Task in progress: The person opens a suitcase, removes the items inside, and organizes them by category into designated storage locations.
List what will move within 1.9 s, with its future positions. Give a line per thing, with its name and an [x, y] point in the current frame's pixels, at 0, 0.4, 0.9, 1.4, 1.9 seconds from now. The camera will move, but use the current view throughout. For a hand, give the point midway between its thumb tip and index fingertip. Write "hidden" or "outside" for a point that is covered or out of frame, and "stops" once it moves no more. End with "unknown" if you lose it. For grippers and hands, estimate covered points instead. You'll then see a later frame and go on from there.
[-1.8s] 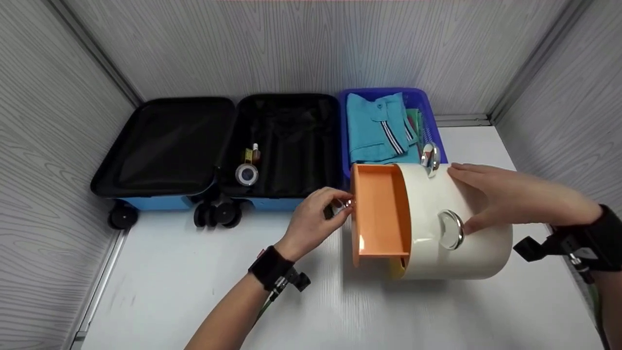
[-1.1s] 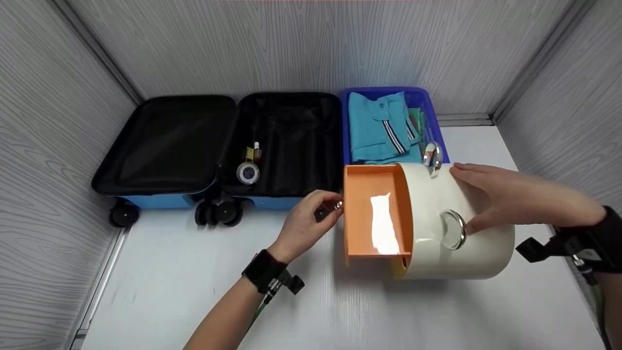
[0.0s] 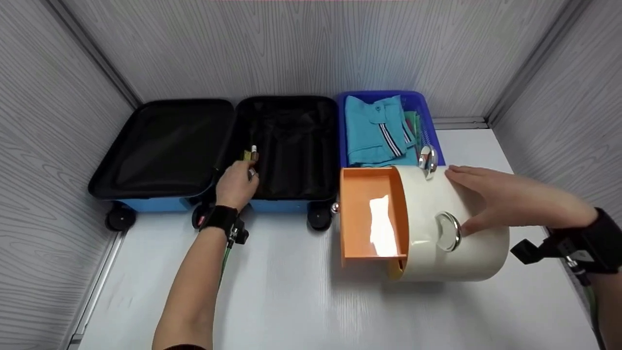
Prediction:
left hand: [253, 163] [245, 162] [245, 165] [242, 170] unknown

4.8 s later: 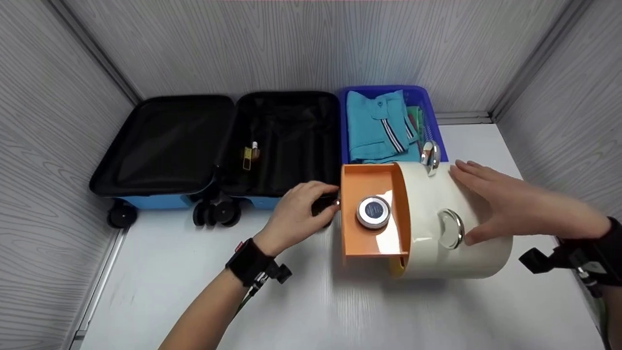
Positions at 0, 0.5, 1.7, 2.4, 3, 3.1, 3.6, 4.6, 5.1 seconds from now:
orange drawer: [373, 211] [374, 210] [398, 214] [404, 214] stops
yellow drawer: hidden hidden [391, 236] [391, 236] [392, 233] [393, 233] [392, 229] [371, 222] hidden
left hand: [334, 192] [338, 201] [386, 201] [384, 208] [384, 214] [385, 214] [383, 216] [337, 219] unknown

